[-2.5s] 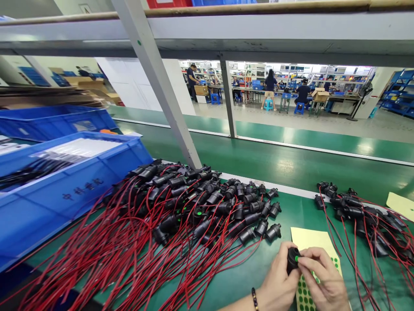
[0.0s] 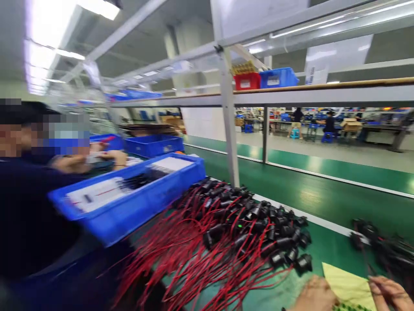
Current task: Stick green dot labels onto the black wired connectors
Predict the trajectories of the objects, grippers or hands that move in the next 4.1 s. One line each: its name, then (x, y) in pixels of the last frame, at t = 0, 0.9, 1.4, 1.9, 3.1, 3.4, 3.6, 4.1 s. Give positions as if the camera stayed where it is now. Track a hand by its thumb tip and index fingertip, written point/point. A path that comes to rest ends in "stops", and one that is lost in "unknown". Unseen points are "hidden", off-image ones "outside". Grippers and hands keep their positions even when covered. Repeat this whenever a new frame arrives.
black wired connector: (356, 241) (362, 233) (325, 261) hidden (328, 283) (330, 288) (331, 290) (332, 291)
green dot sticker: hidden hidden hidden hidden (349, 287) (340, 289) (340, 296) (340, 299)

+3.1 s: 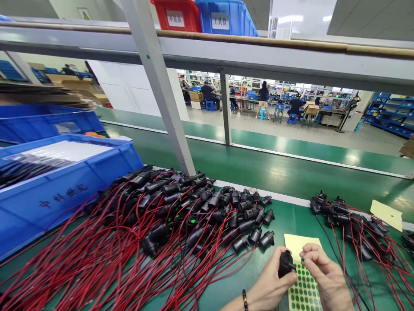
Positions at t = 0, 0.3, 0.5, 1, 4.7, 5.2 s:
black wired connector: hidden hidden hidden hidden (330, 222) (301, 249)
green dot sticker: (302, 258) (295, 264) (295, 269) (295, 271) hidden hidden
right hand: (304, 262)/(304, 265) (299, 266)/(298, 272) (297, 269)/(296, 276) (295, 271)/(296, 279) (326, 227)/(331, 237) (313, 255)/(319, 275)

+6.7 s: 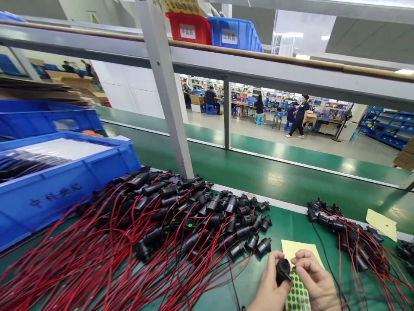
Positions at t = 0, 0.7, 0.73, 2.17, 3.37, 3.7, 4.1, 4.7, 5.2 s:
black wired connector: hidden (284, 274) (284, 274) (283, 273) (250, 224) (229, 203) hidden hidden hidden
black wired connector: hidden hidden hidden hidden hidden hidden hidden (334, 224) (287, 273)
right hand: (297, 268)/(295, 270) (293, 271)/(291, 279) (293, 271)/(291, 279) (292, 286)/(283, 281) (297, 268)/(294, 266) (294, 268)/(289, 269) (311, 245)/(306, 245) (335, 225)/(335, 220) (305, 261)/(298, 254)

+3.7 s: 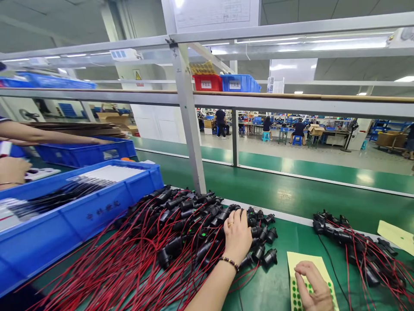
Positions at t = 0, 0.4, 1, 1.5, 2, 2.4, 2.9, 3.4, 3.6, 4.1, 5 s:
black wired connector: hidden hidden (341, 234) (289, 276) (288, 282) (289, 284) (289, 277) (288, 279) (287, 280) (288, 281) (288, 284)
green dot sticker: hidden hidden hidden hidden hidden hidden (323, 252) (299, 272) (296, 275) (294, 278) (295, 284)
left hand: (246, 227)/(248, 213) (295, 293)/(300, 280) unknown
right hand: (297, 274)/(293, 276) (315, 254)/(311, 255) (341, 235)/(341, 230) (305, 265)/(300, 260) (335, 281)/(328, 280) (336, 284)/(333, 288) (324, 256)/(325, 264) (300, 269)/(302, 279) (297, 270)/(300, 283) (294, 280)/(297, 292) (296, 283)/(297, 294)

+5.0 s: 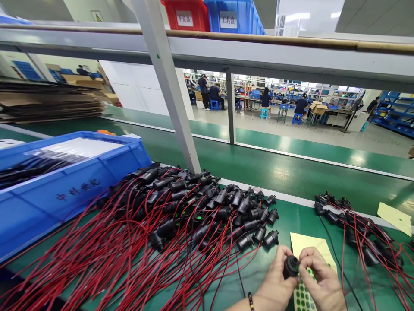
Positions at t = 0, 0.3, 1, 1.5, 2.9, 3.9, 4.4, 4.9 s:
black wired connector: (290, 267) (291, 267) (289, 263) (289, 264) (263, 219) (270, 221) stops
black wired connector: hidden hidden hidden hidden (333, 219) (328, 214) (308, 247) (281, 256)
left hand: (305, 280)/(292, 264) (303, 280)/(291, 263) (300, 279)/(290, 262) (293, 278)/(290, 263) (267, 232)/(257, 215) outside (296, 270)/(306, 259) (290, 257)/(289, 253)
right hand: (299, 268)/(300, 277) (299, 266)/(300, 275) (300, 270)/(297, 265) (300, 274)/(292, 270) (296, 263)/(292, 264) (328, 213)/(331, 213) (309, 252)/(308, 233) (321, 257)/(319, 256)

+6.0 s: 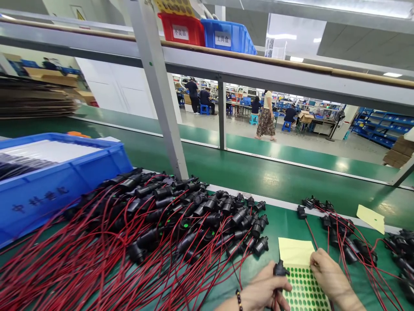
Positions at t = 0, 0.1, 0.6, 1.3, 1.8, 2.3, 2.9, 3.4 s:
green dot sticker: hidden (310, 263) (288, 264) (287, 267) (285, 271) stops
left hand: (291, 282)/(283, 274) (290, 284)/(284, 274) (286, 285)/(279, 265) (291, 285)/(281, 269) (292, 283)/(280, 269) (287, 284)/(279, 268) (284, 289)/(279, 267) (285, 286)/(278, 268)
right hand: (313, 264)/(312, 271) (311, 262)/(311, 267) (290, 267)/(290, 274) (287, 269)/(287, 278) (287, 269)/(288, 279) (287, 270)/(286, 280) (288, 277)/(282, 275) (290, 277)/(283, 275)

